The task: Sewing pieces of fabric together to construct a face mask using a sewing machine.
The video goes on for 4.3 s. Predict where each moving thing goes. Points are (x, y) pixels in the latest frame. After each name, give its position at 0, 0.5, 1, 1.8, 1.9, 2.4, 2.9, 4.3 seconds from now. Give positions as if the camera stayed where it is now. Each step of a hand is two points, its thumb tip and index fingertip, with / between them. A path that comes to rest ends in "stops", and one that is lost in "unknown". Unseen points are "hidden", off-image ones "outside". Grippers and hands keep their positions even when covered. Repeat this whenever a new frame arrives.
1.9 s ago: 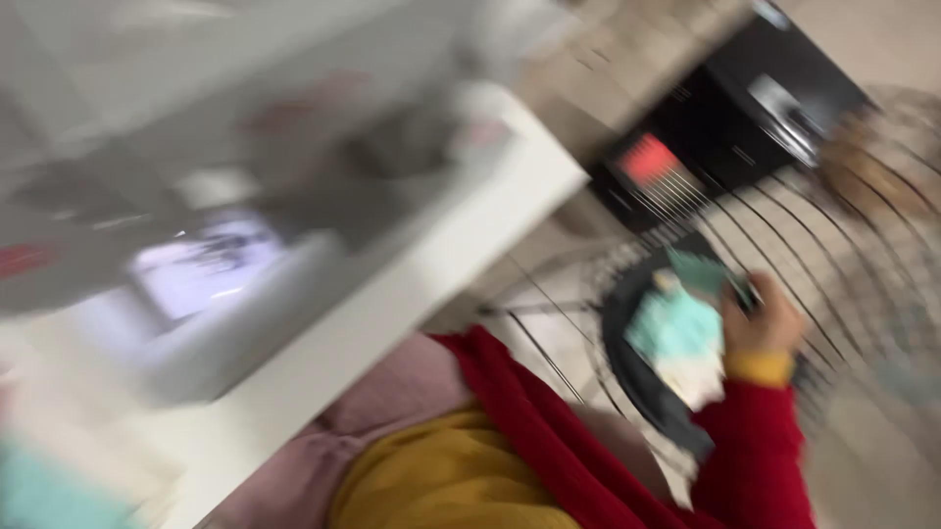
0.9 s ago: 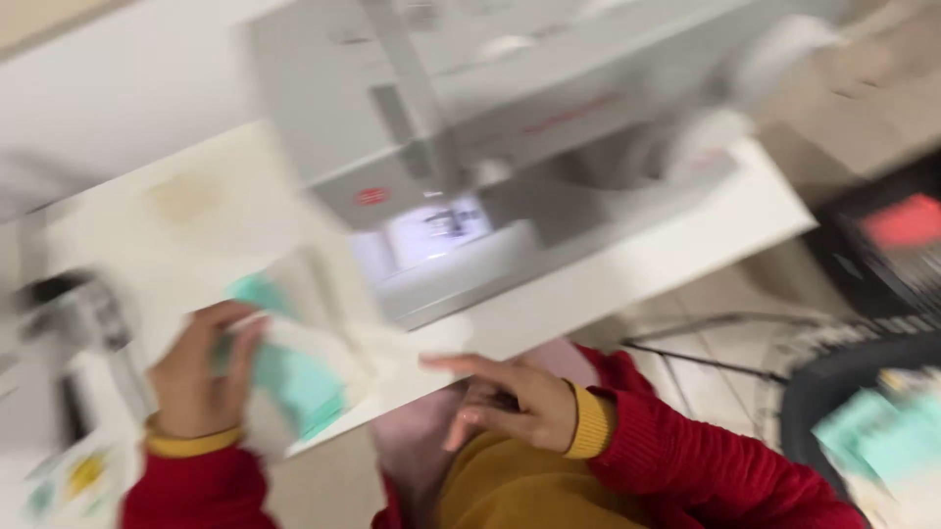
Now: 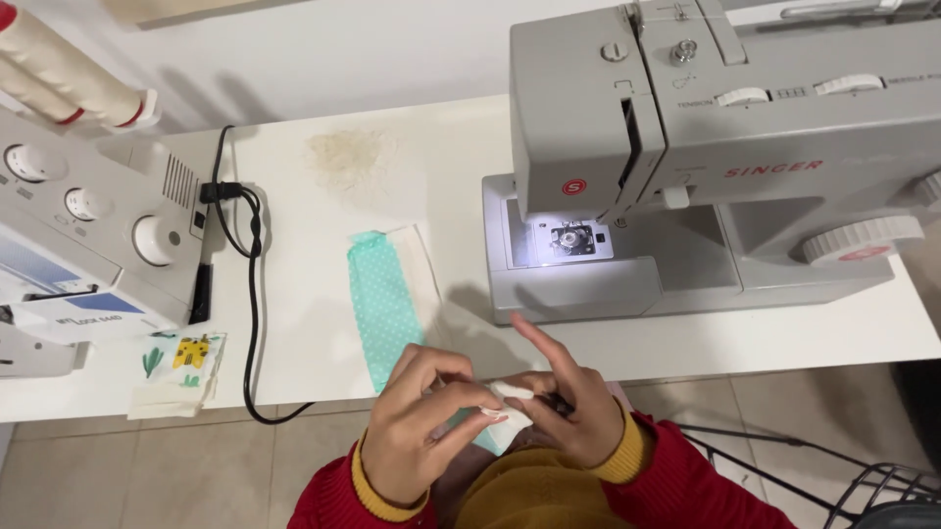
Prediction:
mint polka-dot fabric piece with white band: (497, 416) (499, 415) (514, 395) (554, 417) (540, 401) (503, 388) (524, 412) (539, 410)
black thread snips: (556, 401) (569, 394) (594, 376) (625, 342) (589, 354) (633, 354) (629, 348) (619, 374)
left hand: (499, 411)/(487, 395) (494, 385)/(479, 365) (496, 385)/(490, 364) (474, 372)/(497, 370) (467, 369)/(491, 370) (437, 368)/(453, 369) (471, 515)/(467, 487) (536, 390)/(520, 350)
right hand: (519, 401)/(520, 315) (525, 411)/(522, 335) (537, 389)/(545, 362) (597, 340)/(580, 340) (606, 327)/(561, 345) (591, 362)/(575, 354) (576, 348)/(572, 346) (565, 380)/(557, 371)

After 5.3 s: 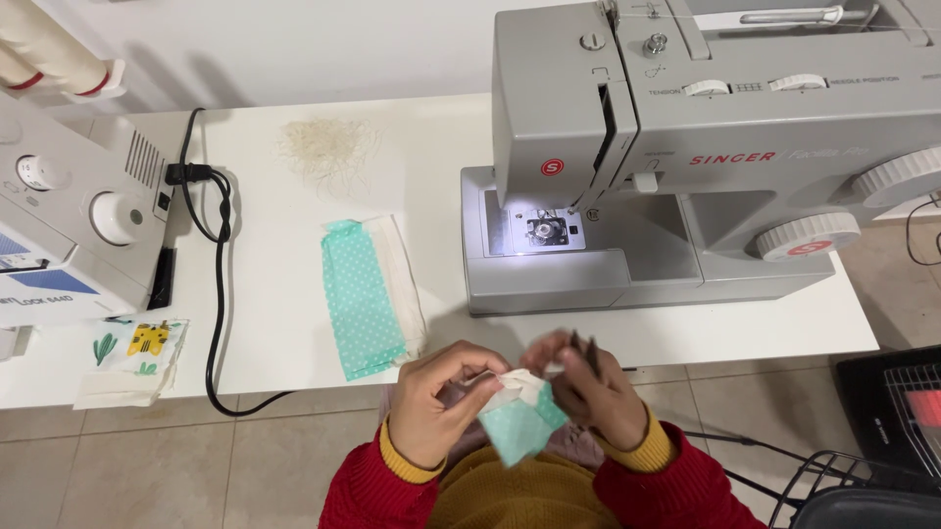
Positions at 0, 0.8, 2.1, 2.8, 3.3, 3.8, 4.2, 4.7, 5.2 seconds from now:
mint polka-dot fabric piece with white band: (519, 414) (527, 424) (524, 417) (529, 411) (524, 402) (541, 404) (530, 406) (533, 414) (520, 442)
black thread snips: (587, 357) (553, 386) (553, 383) (600, 373) (583, 420) (599, 403) (586, 397) (589, 403) (575, 409)
left hand: (504, 385)/(499, 370) (503, 393)/(512, 375) (504, 388)/(516, 370) (506, 387)/(517, 367) (514, 395)/(516, 372) (517, 403)/(525, 384) (524, 411)/(517, 389) (527, 413)/(522, 392) (524, 409)/(533, 395)
right hand: (565, 353)/(534, 367) (537, 401)/(551, 368) (541, 398)/(559, 370) (573, 384)/(591, 360) (542, 395)/(545, 373) (536, 414)/(540, 359) (546, 424)/(540, 386) (547, 419)/(551, 385) (535, 421)/(535, 348)

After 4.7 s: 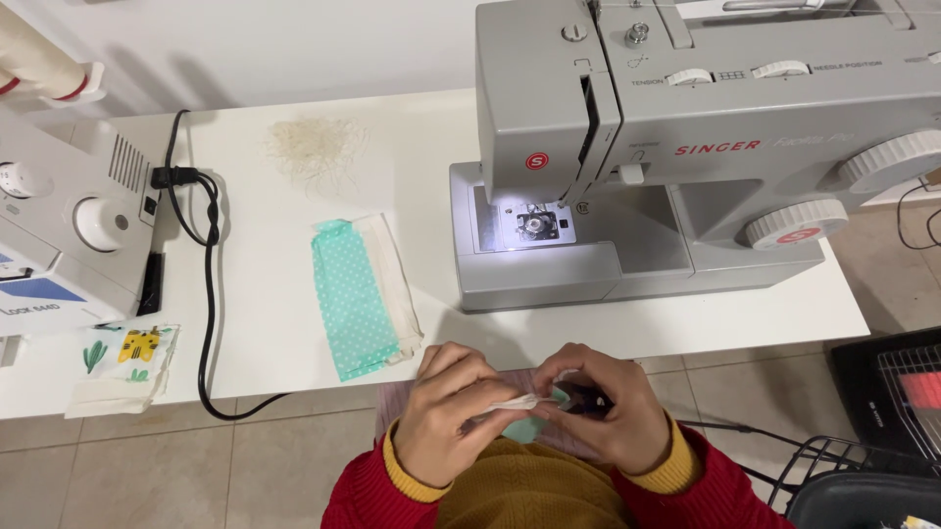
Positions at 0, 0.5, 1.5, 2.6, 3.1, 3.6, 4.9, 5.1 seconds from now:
mint polka-dot fabric piece with white band: (526, 411) (513, 439) (521, 387) (528, 371) (532, 329) (516, 280) (509, 273) (511, 259)
black thread snips: (582, 400) (568, 406) (576, 357) (578, 347) (593, 313) (555, 281) stops
left hand: (520, 411)/(514, 390) (517, 407)/(525, 393) (530, 353)/(528, 339) (539, 334)/(535, 319) (528, 308)/(520, 287) (505, 246)/(484, 231) (417, 215)/(425, 167) (516, 303)/(527, 244)
right hand: (540, 416)/(544, 383) (528, 419)/(527, 346) (560, 370)/(547, 302) (545, 357)/(556, 274) (562, 314)/(564, 264) (564, 279)/(550, 250) (580, 270)/(538, 239) (575, 272)/(541, 239)

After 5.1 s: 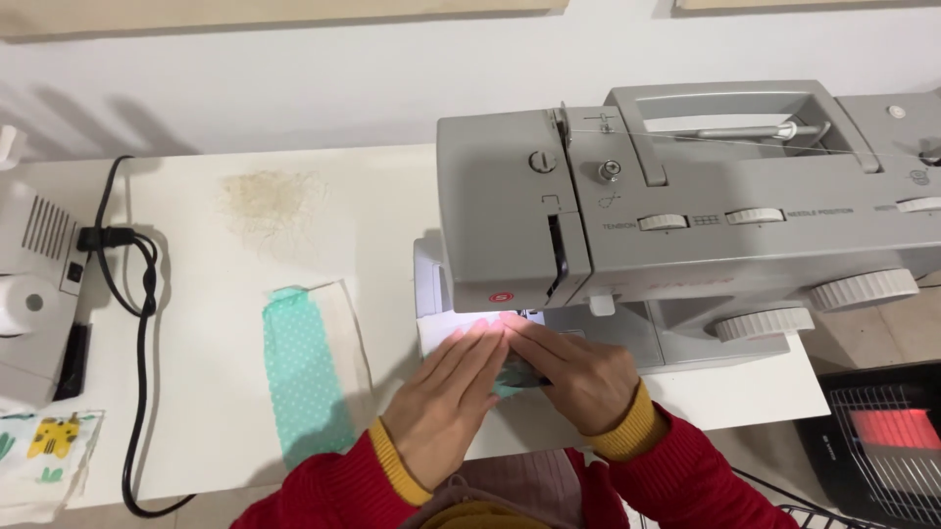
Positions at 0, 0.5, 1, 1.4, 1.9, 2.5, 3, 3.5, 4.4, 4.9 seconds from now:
mint polka-dot fabric piece with white band: (478, 350) (483, 343) (479, 341) (480, 336) (479, 335) (477, 331) stops
black thread snips: (525, 376) (533, 360) hidden hidden hidden hidden hidden (559, 370) (637, 404) (624, 395)
left hand: (483, 397)/(495, 337) (500, 392)/(489, 325) (499, 389)/(499, 325) (502, 391)/(504, 329) (501, 386)/(505, 329) (496, 377)/(505, 322) stops
right hand: (545, 361)/(509, 331) (545, 356)/(522, 324) (581, 303)/(582, 284) (559, 324)/(548, 316) (563, 309)/(560, 299) (581, 282)/(578, 277) (574, 286)/(573, 281) (565, 369)/(530, 343) (610, 346)/(582, 331) (626, 318)/(588, 310)

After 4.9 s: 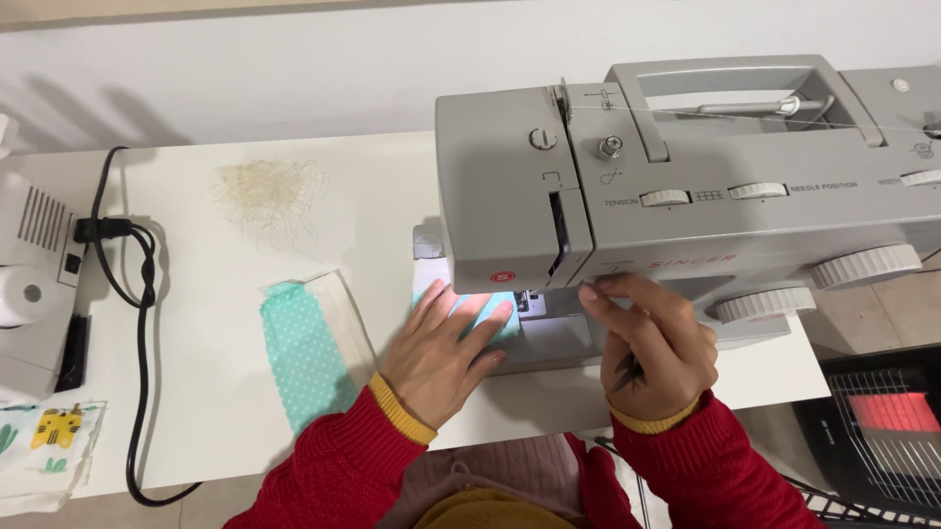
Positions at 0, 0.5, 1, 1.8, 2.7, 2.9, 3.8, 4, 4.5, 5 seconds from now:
mint polka-dot fabric piece with white band: (473, 309) (472, 309) (476, 308) (471, 300) (474, 297) (474, 297) (468, 301) (469, 299) (456, 293) (433, 272)
black thread snips: (628, 372) (627, 367) (549, 370) (536, 353) hidden hidden (543, 349) (547, 351) (547, 352) (546, 343)
left hand: (500, 355)/(503, 308) (499, 361)/(502, 312) (498, 359)/(503, 314) (494, 344)/(500, 297) (501, 344)/(506, 290) (498, 343)/(504, 295) (499, 378)/(500, 329) (496, 378)/(496, 317) (496, 377)/(493, 310) (491, 363)/(490, 298)
right hand: (630, 296)/(593, 287) (628, 293)/(593, 286) (570, 339)/(535, 310) (552, 341)/(527, 314) (595, 276)/(583, 277) (591, 277)/(581, 272) (559, 348)/(520, 312) (557, 347)/(521, 317) (559, 344)/(518, 307) (558, 342)/(515, 297)

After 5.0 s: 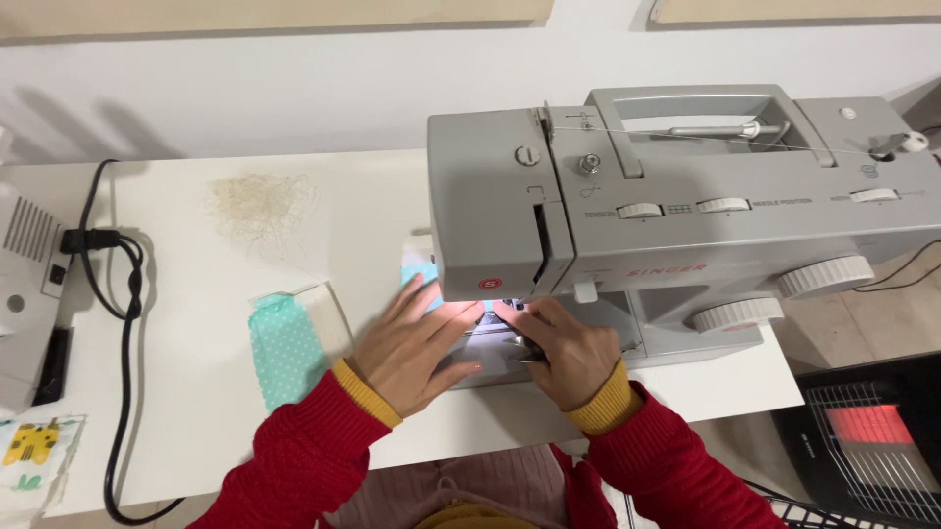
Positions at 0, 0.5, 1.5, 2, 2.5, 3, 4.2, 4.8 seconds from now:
mint polka-dot fabric piece with white band: (422, 282) (416, 263) (418, 263) (418, 260) (418, 250) (451, 312) (450, 354) (396, 373)
black thread snips: (531, 350) (618, 380) (614, 380) (613, 356) hidden hidden (476, 301) (457, 320)
left hand: (478, 370)/(477, 307) (475, 347)/(471, 301) (472, 349)/(474, 298) (465, 341)/(442, 307) (453, 329)/(439, 273) (445, 345)/(440, 318) (404, 333)/(383, 364) (350, 352)/(335, 388)
right hand: (543, 350)/(501, 305) (624, 325)/(594, 297) (620, 325)/(584, 298) (601, 341)/(572, 333) (573, 253)/(582, 279) (562, 259)/(566, 272) (476, 315)/(493, 303) (454, 338)/(479, 321)

